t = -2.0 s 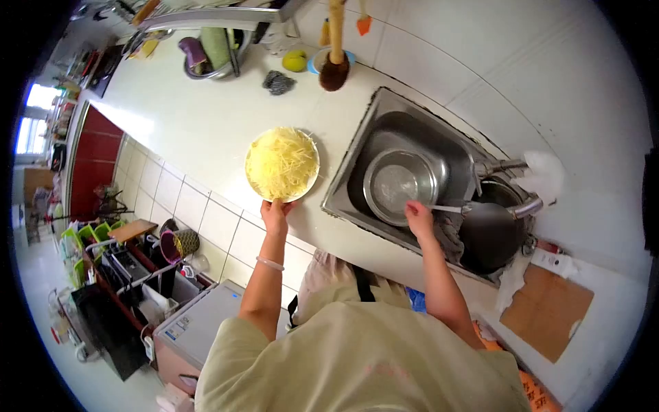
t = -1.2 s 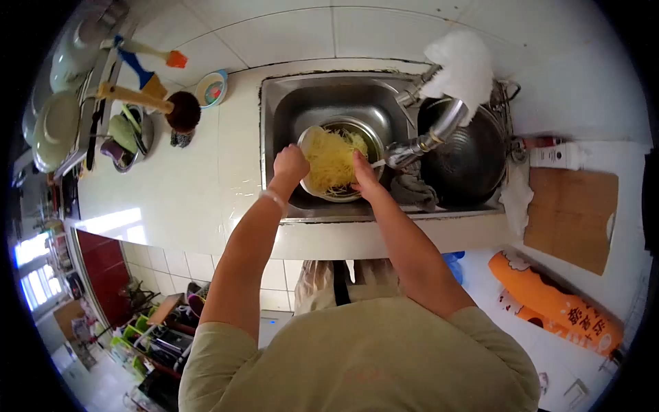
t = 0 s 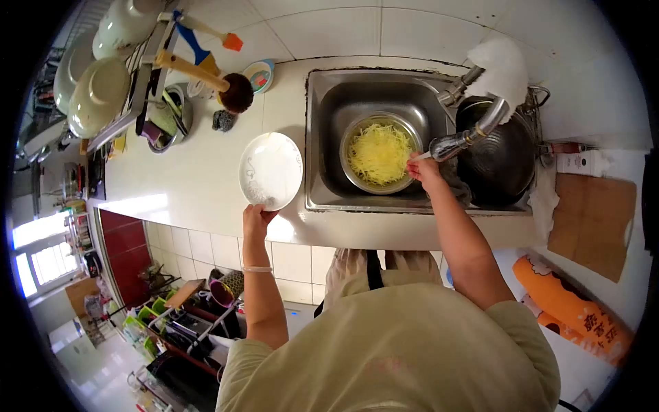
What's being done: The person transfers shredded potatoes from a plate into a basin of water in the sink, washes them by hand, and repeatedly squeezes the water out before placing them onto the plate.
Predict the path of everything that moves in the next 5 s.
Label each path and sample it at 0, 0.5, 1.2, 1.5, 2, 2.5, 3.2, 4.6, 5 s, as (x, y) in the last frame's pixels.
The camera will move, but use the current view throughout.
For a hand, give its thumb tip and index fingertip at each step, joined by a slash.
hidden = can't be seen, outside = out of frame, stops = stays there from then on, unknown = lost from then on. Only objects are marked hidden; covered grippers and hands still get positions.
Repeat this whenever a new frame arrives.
left hand: (263, 202)/(268, 198) (267, 209)/(269, 204) (279, 158)/(266, 145) (286, 170)/(274, 156) (368, 143)/(359, 142) (381, 144)/(372, 138) (334, 168)/(335, 162) (377, 143)/(366, 142) (373, 159)/(363, 139)
right hand: (411, 157)/(410, 156) (421, 148)/(418, 149) (431, 140)/(418, 145) (424, 145)/(418, 145) (398, 147)/(408, 139) (388, 155)/(402, 145) (402, 171)/(400, 153) (376, 157)/(388, 145) (413, 163)/(434, 140)

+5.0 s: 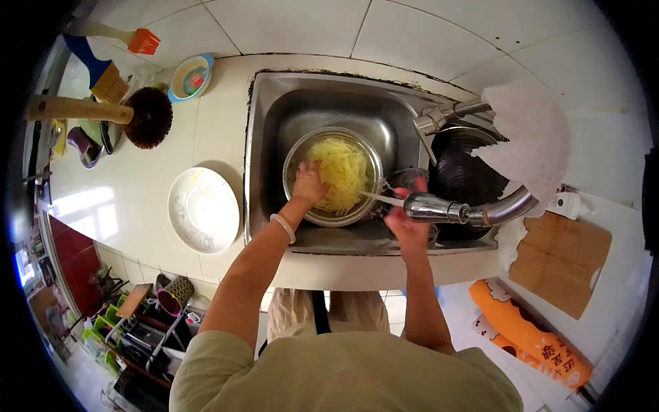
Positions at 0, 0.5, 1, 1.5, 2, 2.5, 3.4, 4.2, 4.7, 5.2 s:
chrome faucet spout: (463, 213) (420, 170) (457, 209) stops
left hand: (326, 187)/(316, 161) (320, 185)/(306, 164) (312, 161)/(304, 165) (326, 192)/(321, 170) (330, 155)/(332, 155) (326, 158)/(329, 166) (334, 155)/(333, 155) (331, 183)/(329, 167) (332, 157)/(325, 160) (331, 152)/(322, 147)
right hand: (380, 216)/(406, 182) (366, 167)/(386, 145) (332, 165)/(345, 146) (347, 187)/(351, 167) (334, 160)/(336, 158) (334, 163)/(332, 163) (343, 159)/(342, 154) (346, 179)/(346, 168) (336, 160)/(332, 157) (334, 152)/(340, 146)

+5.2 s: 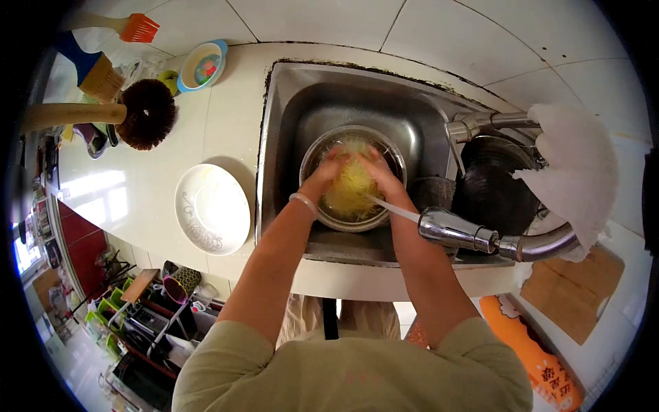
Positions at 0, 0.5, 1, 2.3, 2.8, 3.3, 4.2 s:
shredded potatoes: (351, 183) (352, 176) (353, 170) (361, 175) (361, 175) (366, 180) (366, 172)
metal faucet lever: (455, 152) (455, 152) (455, 152) (455, 152) (455, 152) (472, 158) (466, 152)
left hand: (353, 154)/(343, 146) (344, 186)/(335, 172) (351, 193)/(344, 164) (354, 197)/(349, 187) (368, 211)/(365, 200) (354, 190)/(347, 176) (363, 167)/(360, 168)
right hand: (356, 154)/(363, 147) (364, 178)/(372, 171) (358, 191)/(370, 162) (389, 202)/(390, 181) (385, 184)/(385, 183) (482, 183)/(481, 172) (372, 164)/(377, 168)

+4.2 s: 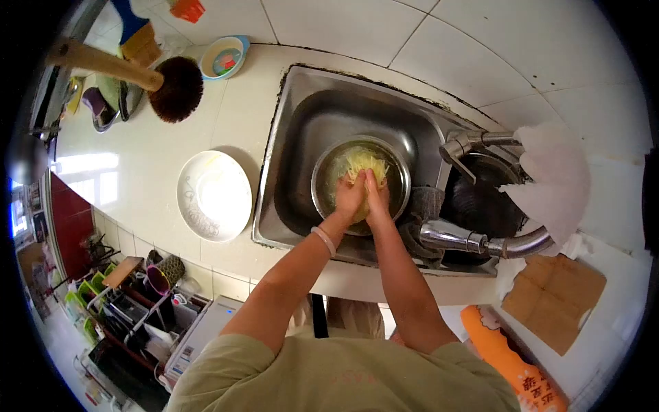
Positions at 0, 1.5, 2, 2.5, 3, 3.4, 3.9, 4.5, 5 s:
shredded potatoes: (362, 177) (355, 181) (195, 182) (208, 197) (215, 196) stops
left hand: (361, 172)/(357, 173) (333, 197)/(338, 188) (172, 202)/(179, 194) (190, 198)/(178, 182) (194, 189)/(195, 177) (232, 198)/(230, 200) (355, 173)/(356, 155) (359, 183)/(355, 181) (357, 184)/(366, 188)
right hand: (370, 169)/(374, 174) (345, 197)/(347, 182) (173, 196)/(190, 180) (194, 194)/(196, 167) (203, 188)/(203, 173) (258, 187)/(260, 173) (367, 172)/(364, 151) (363, 183)/(365, 182) (364, 186)/(356, 189)

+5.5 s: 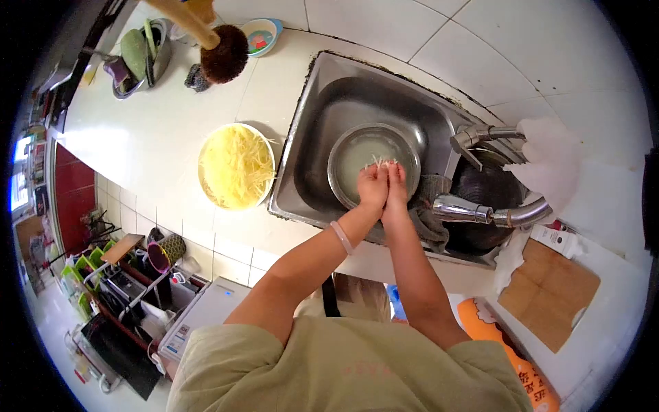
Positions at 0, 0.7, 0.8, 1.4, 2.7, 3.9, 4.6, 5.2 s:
left hand: (380, 167)/(383, 169) (292, 158)/(297, 143) (232, 167)/(228, 149) (221, 165)/(211, 149) (371, 161)/(373, 150) (358, 170)/(358, 173) (211, 178)/(209, 167) (210, 172)/(203, 158)
right hand: (396, 164)/(391, 162) (309, 147)/(299, 142) (242, 149)/(233, 143) (225, 159)/(224, 144) (382, 159)/(380, 149) (367, 170)/(361, 173) (237, 177)/(227, 157) (292, 174)/(296, 168)

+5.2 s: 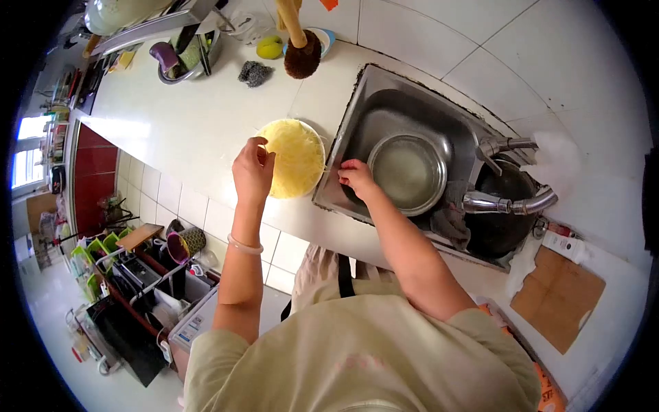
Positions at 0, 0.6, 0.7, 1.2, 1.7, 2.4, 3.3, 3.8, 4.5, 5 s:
stainless steel basin: (406, 174) (406, 174) (406, 174) (411, 172) (408, 169) (441, 162) (405, 169) (405, 175) stops
left hand: (272, 156)/(267, 143) (395, 173)/(407, 154) (394, 176)/(411, 160) (392, 178)/(400, 154) (380, 157)/(375, 151) (436, 175)/(441, 169) (376, 166)/(376, 160) (368, 175)/(362, 166) (246, 169)/(245, 161) (252, 173)/(255, 161)
right hand: (337, 170)/(340, 166) (413, 186)/(414, 161) (413, 182)/(413, 160) (412, 189)/(414, 166) (442, 200)/(445, 204) (489, 211)/(496, 204) (486, 178)/(491, 165) (481, 180)/(490, 165) (371, 175)/(367, 175) (324, 153)/(326, 154)

